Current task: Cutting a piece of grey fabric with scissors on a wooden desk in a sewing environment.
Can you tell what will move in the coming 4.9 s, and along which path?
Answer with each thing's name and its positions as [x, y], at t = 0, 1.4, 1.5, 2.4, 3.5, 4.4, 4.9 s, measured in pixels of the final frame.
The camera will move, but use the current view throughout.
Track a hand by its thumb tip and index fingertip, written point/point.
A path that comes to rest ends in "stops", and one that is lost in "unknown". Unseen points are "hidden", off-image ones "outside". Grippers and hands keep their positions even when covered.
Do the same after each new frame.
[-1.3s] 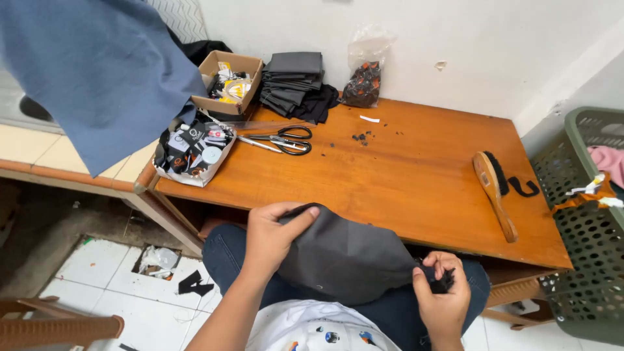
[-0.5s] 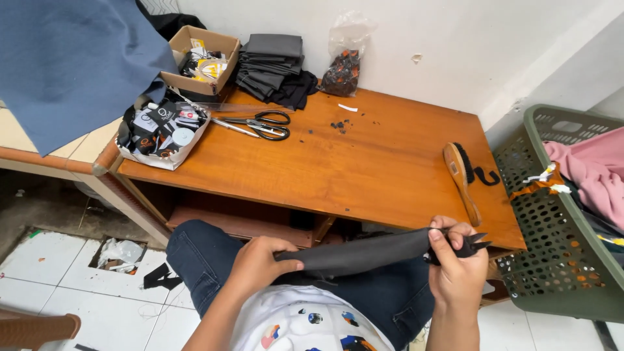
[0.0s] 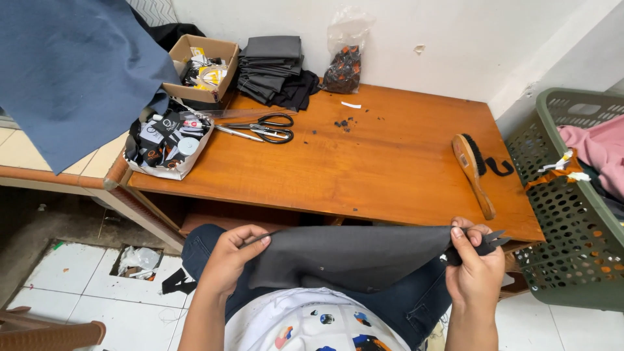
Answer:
grey fabric piece: [349, 256] [309, 155] [310, 150] [307, 164] [311, 162] stops
black thread snips: [480, 246] [376, 242] [376, 242] [373, 251] [372, 265] stops
left hand: [269, 240]/[270, 242] [355, 109]/[356, 110] [357, 108]/[358, 112] [345, 255]/[341, 252] [370, 233]/[362, 237] [370, 236]/[364, 240] [371, 233]/[365, 242]
right hand: [457, 231]/[473, 245] [366, 228]/[377, 235] [367, 228]/[377, 237] [361, 242]/[371, 246] [380, 251]/[361, 262] stops

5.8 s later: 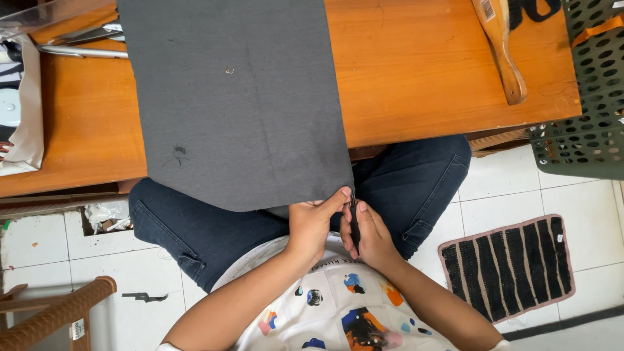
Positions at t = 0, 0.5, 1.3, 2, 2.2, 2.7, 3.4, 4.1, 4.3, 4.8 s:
left hand: [357, 187]/[351, 200] [355, 188]/[351, 202] [358, 189]/[354, 216] stops

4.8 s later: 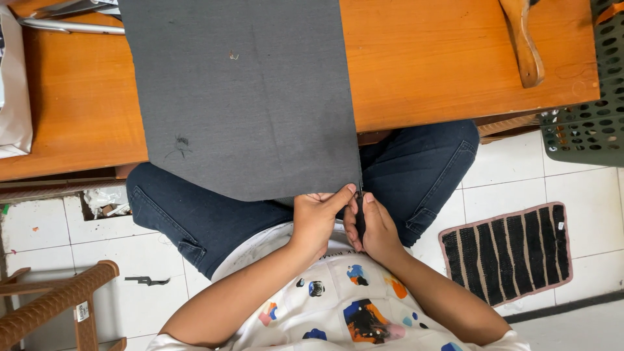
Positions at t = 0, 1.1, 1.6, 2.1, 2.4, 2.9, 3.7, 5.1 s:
black thread snips: [360, 213] [359, 211] [360, 210] [360, 208] [361, 206] [360, 205] [358, 202] [381, 177]
left hand: [361, 185]/[360, 208] [363, 189]/[363, 211] [361, 189]/[361, 210] [362, 191]/[363, 210] [363, 190]/[363, 209] [362, 191]/[361, 216] [362, 192]/[361, 211] [350, 191]/[347, 200]
right hand: [369, 192]/[351, 212] [372, 190]/[350, 210] [372, 188]/[350, 208] [372, 188]/[351, 208] [371, 186]/[351, 206] [370, 186]/[352, 206] [370, 184]/[351, 205] [354, 177]/[369, 178]

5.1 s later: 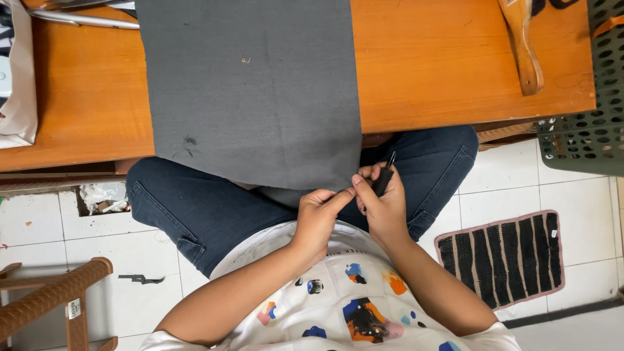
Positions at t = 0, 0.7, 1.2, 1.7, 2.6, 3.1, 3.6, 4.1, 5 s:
grey fabric piece: [253, 76] [260, 84] stops
black thread snips: [384, 177] [387, 197] [376, 211] stops
left hand: [353, 190]/[349, 199] [353, 182]/[347, 178] [366, 183]/[359, 188] [371, 184]/[360, 189] [367, 189]/[362, 192] stops
right hand: [357, 176]/[372, 178] [396, 180]/[382, 190] [381, 201]/[360, 206] [381, 199]/[360, 213] stops

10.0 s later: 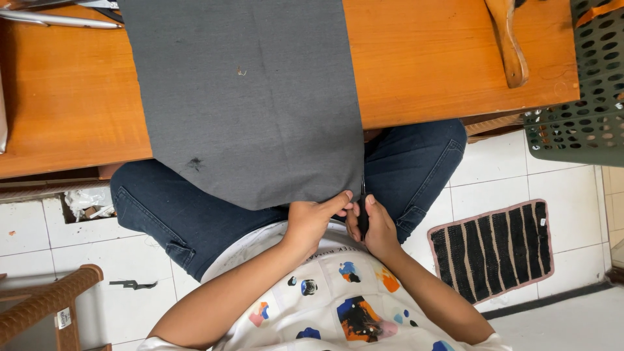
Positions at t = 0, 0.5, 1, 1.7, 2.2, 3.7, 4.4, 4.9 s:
right hand: [370, 196]/[354, 218] [369, 195]/[352, 217] [369, 195]/[351, 217] [365, 197]/[342, 205] [365, 194]/[348, 209] stops

